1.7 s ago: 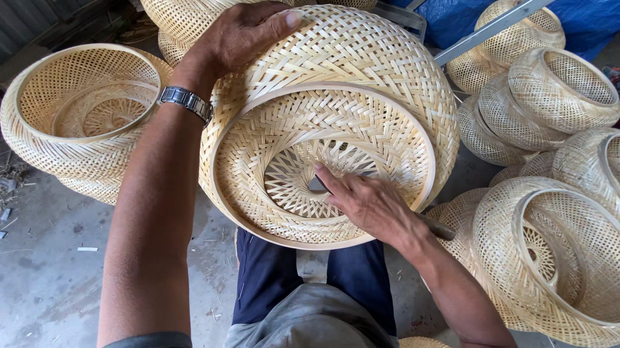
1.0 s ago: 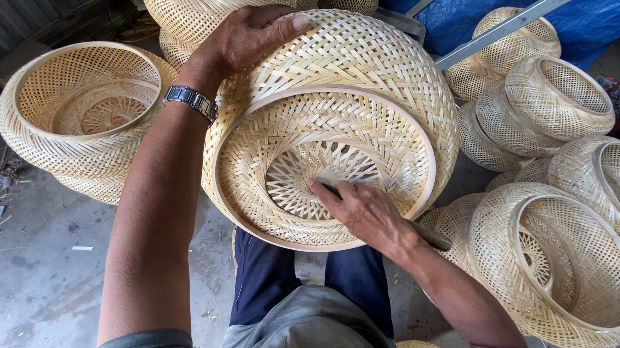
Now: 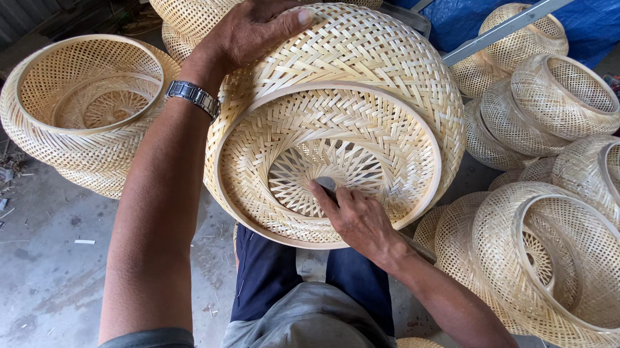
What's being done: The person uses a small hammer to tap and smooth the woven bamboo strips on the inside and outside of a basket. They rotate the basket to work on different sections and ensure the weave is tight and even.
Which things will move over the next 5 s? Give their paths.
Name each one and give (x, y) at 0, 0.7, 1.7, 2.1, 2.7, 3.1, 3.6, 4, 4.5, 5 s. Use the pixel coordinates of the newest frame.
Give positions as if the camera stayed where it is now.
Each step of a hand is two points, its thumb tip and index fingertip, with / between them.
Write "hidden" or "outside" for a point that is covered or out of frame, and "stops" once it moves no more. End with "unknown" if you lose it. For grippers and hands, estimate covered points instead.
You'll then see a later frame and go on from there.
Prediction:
wooden-handled knife: (373, 222) (381, 222) (382, 219) (374, 214) (341, 223) (330, 213) (342, 216) (341, 230) (336, 218) (401, 231)
right hand: (335, 202)/(311, 181) (340, 201)/(320, 177) (343, 199)/(315, 177) (333, 198)/(324, 173) (306, 217)/(310, 178) (297, 209)/(300, 169) (309, 204)/(308, 175) (307, 215)/(311, 180) (304, 207)/(305, 174) (415, 202)/(436, 175)

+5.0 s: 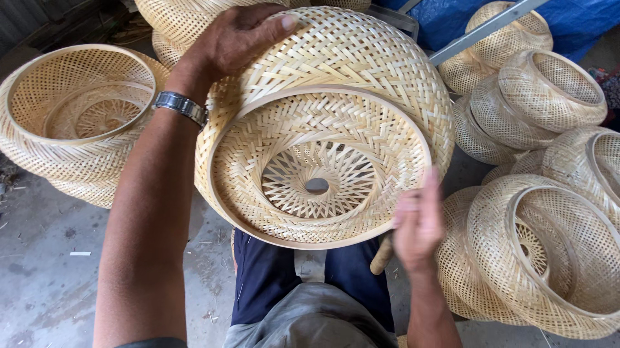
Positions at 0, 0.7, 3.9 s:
wooden-handled knife: (396, 230) (423, 249) (372, 202)
left hand: (290, 29)/(284, 11) (230, 19)/(231, 17) unknown
right hand: (408, 200)/(428, 173) (448, 194)/(424, 198) (340, 186)/(342, 156)

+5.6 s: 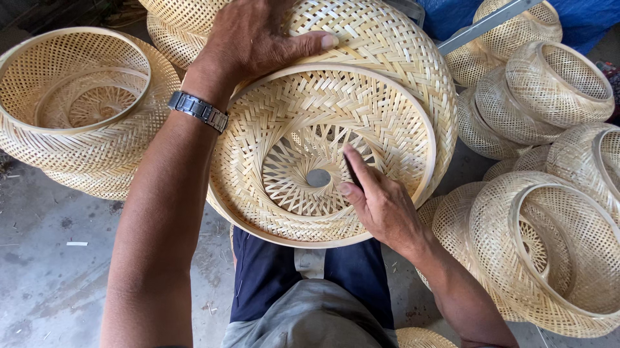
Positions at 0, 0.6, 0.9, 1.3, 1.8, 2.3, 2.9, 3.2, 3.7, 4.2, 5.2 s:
wooden-handled knife: (373, 201) (364, 197) (362, 199) (361, 195) (365, 191) (371, 187) (382, 174) (405, 165) (425, 149) (443, 154) (376, 197)
right hand: (341, 188)/(345, 148) (331, 172)/(346, 127) (329, 175)/(344, 129) (330, 169)/(340, 131) (276, 226)/(264, 198) (339, 176)/(340, 137) (345, 157)/(330, 128) (362, 146)/(331, 131) (361, 143)/(332, 130) (355, 146)/(347, 119) (338, 190)/(332, 144)

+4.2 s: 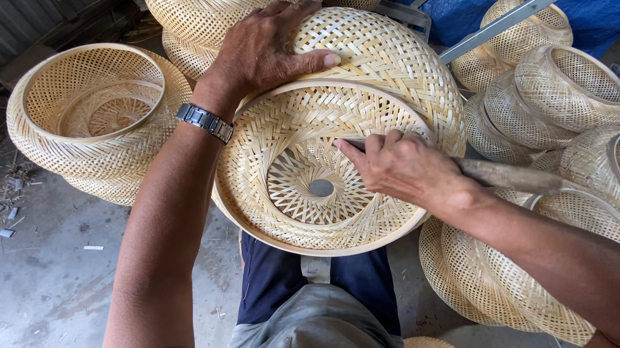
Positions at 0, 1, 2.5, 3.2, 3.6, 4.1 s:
round woven bamboo basket: (333, 131) (333, 134) (324, 135) (325, 136) (327, 134) (312, 123)
wooden-handled knife: (446, 164) (379, 207) (403, 208) (375, 204) (367, 223) (411, 234)
left hand: (330, 72)/(316, 1) (329, 65)/outside (326, 72)/(306, 5) (324, 71)/(305, 5) (329, 68)/(310, 0) (277, 51)/outside
right hand: (358, 156)/(350, 129) (341, 199)/(334, 154) (354, 192)/(326, 175) (341, 198)/(338, 154) (315, 206)/(306, 176) (386, 215)/(397, 177)

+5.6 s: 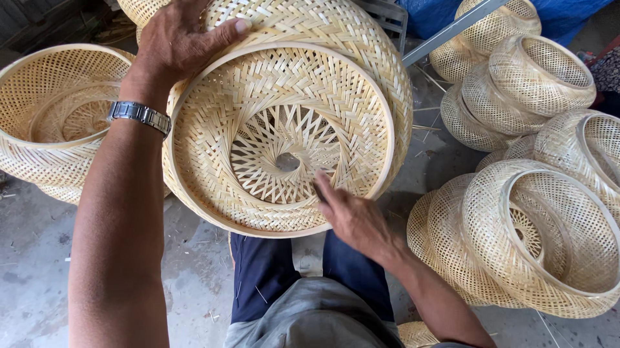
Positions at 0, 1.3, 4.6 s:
round woven bamboo basket: (286, 111) (290, 110) (269, 107)
wooden-handled knife: (347, 217) hidden (366, 240)
right hand: (319, 206)/(320, 173) (269, 292)/(243, 271) (373, 195)/(366, 200)

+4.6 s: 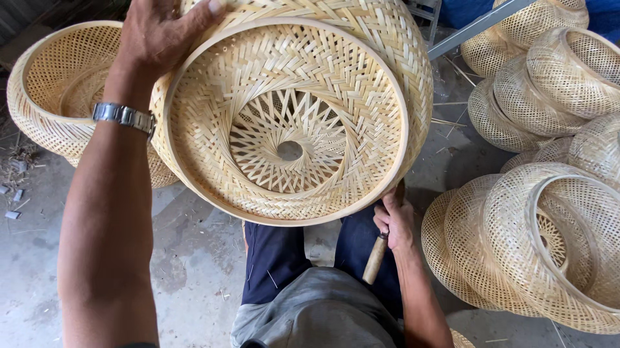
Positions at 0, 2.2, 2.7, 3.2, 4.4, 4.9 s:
round woven bamboo basket: (291, 97) hidden hidden (270, 99) (258, 105) (251, 109)
wooden-handled knife: (382, 240) (349, 227) (337, 205) (391, 268) (349, 192) (362, 175)
right hand: (393, 194)/(384, 199) (329, 220)/(332, 182) (308, 190)/(303, 159) (409, 225)/(385, 223) (332, 159)/(334, 131) (348, 147)/(356, 119)

